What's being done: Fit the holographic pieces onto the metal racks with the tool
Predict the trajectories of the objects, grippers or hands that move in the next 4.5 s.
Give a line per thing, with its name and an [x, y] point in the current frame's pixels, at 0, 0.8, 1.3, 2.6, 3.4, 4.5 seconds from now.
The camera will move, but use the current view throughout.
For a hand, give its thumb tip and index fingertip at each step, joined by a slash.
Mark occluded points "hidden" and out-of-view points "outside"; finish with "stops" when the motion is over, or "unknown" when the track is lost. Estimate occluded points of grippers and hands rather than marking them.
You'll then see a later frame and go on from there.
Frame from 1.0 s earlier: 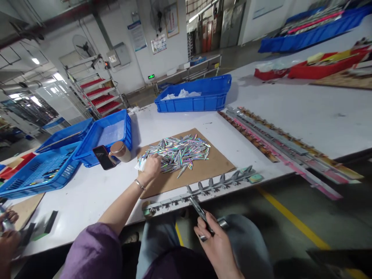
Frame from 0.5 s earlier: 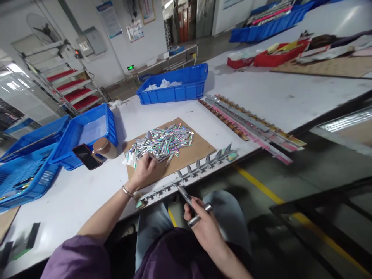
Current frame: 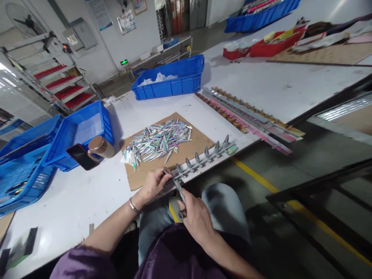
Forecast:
metal T-handled tool: [181, 195] [184, 196] [181, 188] [184, 197] [171, 201] [177, 200]
slender holographic piece: hidden hidden hidden [151, 160] [158, 180] [163, 180]
left hand: [171, 174]/[171, 177] [173, 177]/[173, 180] [174, 178]/[173, 179] [155, 158]/[150, 160] [163, 182]/[163, 184] [166, 183]/[166, 185]
right hand: [181, 200]/[180, 193] [186, 193]/[182, 194] [192, 200]/[184, 191] [183, 202]/[182, 193] [171, 207]/[170, 197] [177, 205]/[174, 199]

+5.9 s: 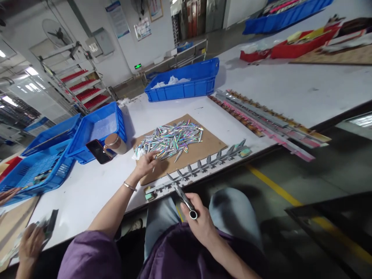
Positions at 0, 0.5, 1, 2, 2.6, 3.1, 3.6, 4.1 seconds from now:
metal T-handled tool: [187, 201] [171, 198] [171, 197] [177, 201] [173, 196] [177, 201] [173, 203] [169, 206]
slender holographic piece: [157, 156] [143, 171] [156, 178] [161, 181] stops
left hand: [158, 160]/[159, 156] [148, 170]/[152, 172] [162, 181]/[161, 182] [165, 182]/[164, 185] [164, 182]/[164, 184] [159, 171]/[163, 171] [160, 158]/[161, 157] [141, 174]/[146, 171]
right hand: [183, 203]/[183, 200] [172, 205]/[171, 198] [173, 205]/[171, 199] [175, 201]/[170, 203] [180, 205]/[173, 198] [172, 202]/[174, 202] unknown

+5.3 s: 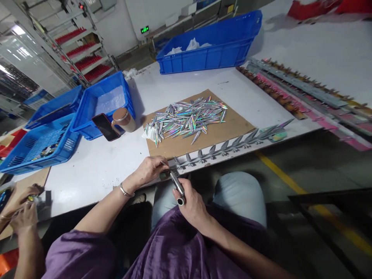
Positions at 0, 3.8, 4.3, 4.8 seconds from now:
metal T-handled tool: [178, 186] hidden [283, 175] [324, 126]
pink metal clip rack: [308, 108] [308, 108] [308, 108] [296, 93]
left hand: [169, 166]/[167, 168] [316, 168]/outside [165, 154]/[165, 147] unknown

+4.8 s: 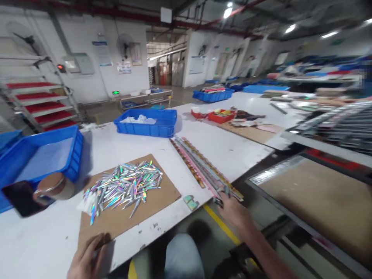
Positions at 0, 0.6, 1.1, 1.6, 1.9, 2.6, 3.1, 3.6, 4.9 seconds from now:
metal T-handled tool: [221, 199] [193, 261] [204, 247] outside outside [194, 242] [201, 225] [191, 218] [200, 218]
pink metal clip rack: [201, 174] [142, 277] [146, 244] [152, 242] [155, 240] [161, 234] stops
slender holographic piece: hidden hidden hidden hidden hidden [148, 206] [183, 194] [185, 195] [188, 197]
right hand: [223, 203]/[220, 195] [194, 276]/[186, 269] [199, 244]/[193, 238] [171, 273]/[167, 277] [172, 273]/outside [189, 247]/[192, 229] [200, 226]/[193, 221] [196, 226]/[188, 212] [201, 218]/[195, 213]

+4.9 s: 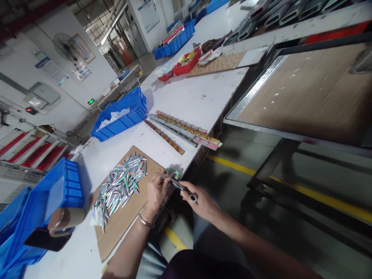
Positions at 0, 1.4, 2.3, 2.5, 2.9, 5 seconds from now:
metal T-handled tool: [184, 189] [182, 191] [191, 210] [185, 208] [175, 200] hidden
slender holographic piece: hidden hidden [114, 192] [132, 188] [157, 188] hidden
left hand: [169, 178]/[169, 180] [172, 180]/[172, 181] [125, 194]/[124, 197] [136, 187]/[137, 188] [161, 188]/[163, 190] unknown
right hand: [183, 190]/[179, 186] [189, 196]/[181, 190] [188, 209]/[187, 204] [181, 207]/[181, 203] [184, 207]/[173, 198] unknown

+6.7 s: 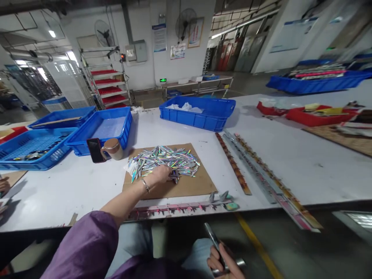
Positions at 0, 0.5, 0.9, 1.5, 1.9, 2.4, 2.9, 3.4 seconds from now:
metal T-handled tool: [217, 244] [215, 234] [205, 220] [209, 219] [209, 216] [207, 214] [208, 221] [203, 229]
slender holographic piece: hidden [173, 162] [184, 173] [200, 191] [202, 191] [202, 193] [200, 196] [199, 189]
left hand: [168, 178]/[169, 175] [175, 167]/[175, 164] [199, 188]/[195, 189] [205, 196]/[201, 199] [204, 196]/[202, 199] [204, 198]/[202, 199] [199, 199]/[198, 200] unknown
right hand: [218, 244]/[219, 248] [216, 230]/[214, 229] [209, 220]/[204, 213] [208, 219]/[205, 212] [214, 218]/[206, 212] [206, 223]/[203, 213] [214, 221]/[211, 226] [207, 229]/[204, 229]

